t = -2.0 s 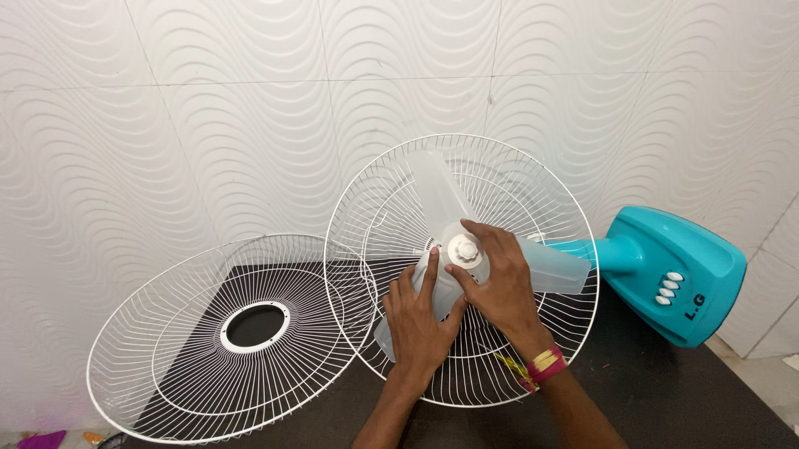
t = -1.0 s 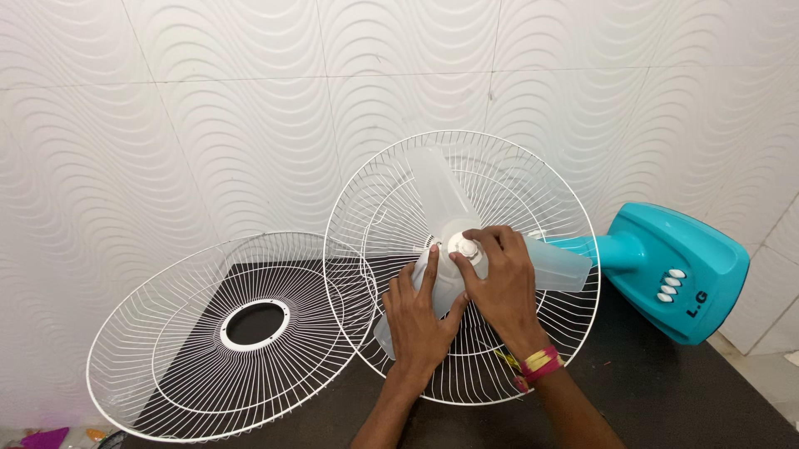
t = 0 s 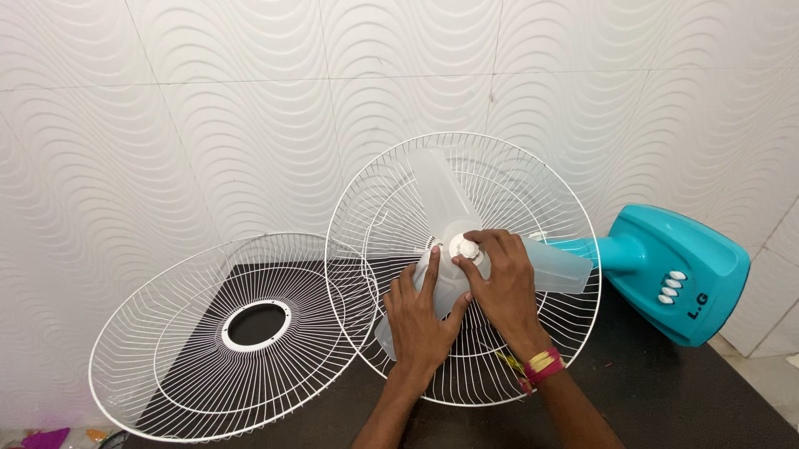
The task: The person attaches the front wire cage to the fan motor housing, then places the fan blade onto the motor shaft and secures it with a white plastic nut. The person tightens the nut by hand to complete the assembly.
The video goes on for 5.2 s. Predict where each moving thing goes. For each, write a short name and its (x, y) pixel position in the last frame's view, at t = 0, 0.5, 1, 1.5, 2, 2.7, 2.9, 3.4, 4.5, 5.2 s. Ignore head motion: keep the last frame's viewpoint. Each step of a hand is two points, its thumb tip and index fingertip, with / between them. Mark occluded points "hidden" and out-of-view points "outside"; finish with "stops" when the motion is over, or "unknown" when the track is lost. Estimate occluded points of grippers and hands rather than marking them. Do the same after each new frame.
left hand: (472, 297)/(434, 252) (469, 299)/(434, 252) (468, 299)/(434, 251) (471, 299)/(435, 252) (474, 298)/(435, 254) (463, 298)/(433, 270) (448, 291)/(431, 288) (475, 310)/(436, 281) (415, 284)/(393, 286) (449, 298)/(416, 268)
right hand: (456, 261)/(469, 240) (457, 264)/(460, 233) (465, 259)/(452, 241) (464, 259)/(462, 237) (450, 262)/(473, 238) (457, 261)/(468, 239) (455, 259)/(468, 237) (452, 257)/(476, 240) (461, 252)/(469, 232) (452, 247)/(480, 244)

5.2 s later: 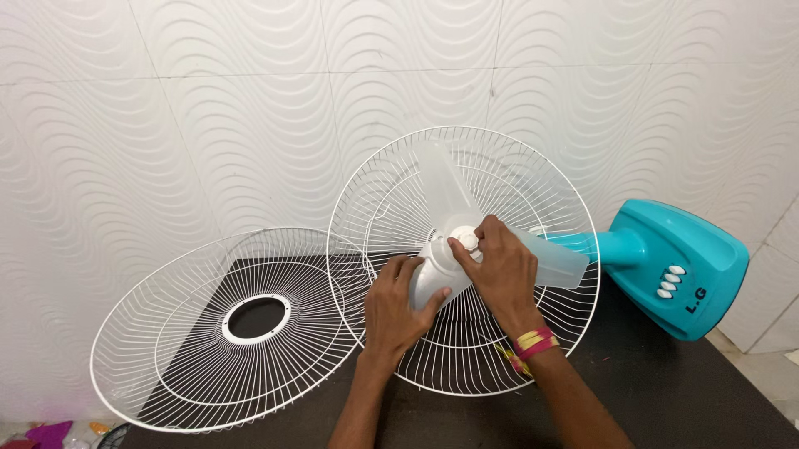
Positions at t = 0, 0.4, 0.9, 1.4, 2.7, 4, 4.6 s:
left hand: (449, 292)/(417, 262) (456, 308)/(417, 261) (430, 287)/(386, 276) (442, 282)/(409, 260) (434, 298)/(407, 278) (474, 336)/(452, 294) (430, 315)/(425, 296)
right hand: (452, 242)/(480, 239) (452, 243)/(473, 236) (452, 246)/(470, 234) (451, 233)/(483, 238) (457, 233)/(487, 253) (450, 237)/(484, 256) (448, 236)/(485, 241)

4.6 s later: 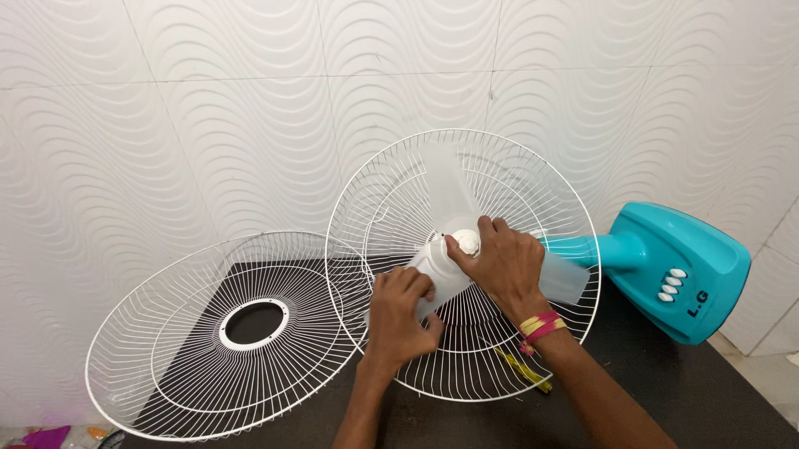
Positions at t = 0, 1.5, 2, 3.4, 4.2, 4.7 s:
left hand: (433, 318)/(427, 299) (489, 321)/(424, 250) (490, 323)/(438, 255) (408, 286)/(383, 268) (465, 276)/(451, 251) (474, 254)/(472, 235)
right hand: (449, 239)/(487, 244) (449, 238)/(481, 235) (459, 229)/(482, 247) (449, 241)/(488, 253) (504, 220)/(499, 187) (522, 265)/(530, 235)

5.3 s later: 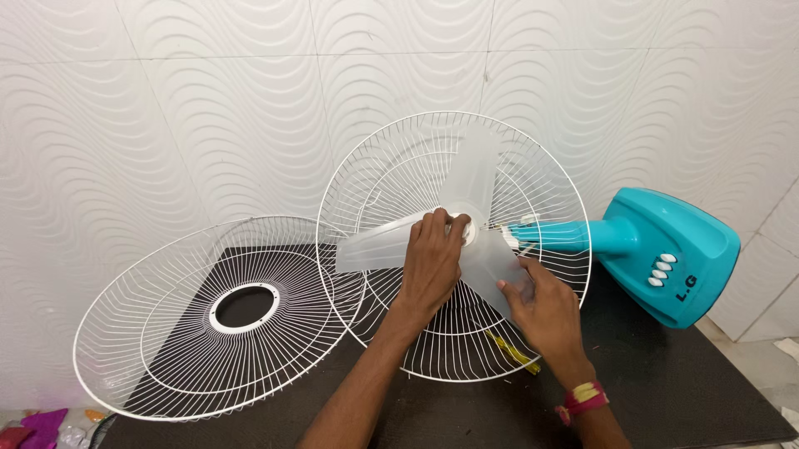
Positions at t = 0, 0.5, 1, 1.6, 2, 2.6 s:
left hand: (446, 250)/(463, 220) (467, 223)/(457, 217) (461, 222)/(449, 234) stops
right hand: (500, 285)/(519, 264) (488, 299)/(508, 300) (506, 272)/(516, 281) (485, 205)/(512, 213) (489, 208)/(515, 223) (492, 213)/(516, 231)

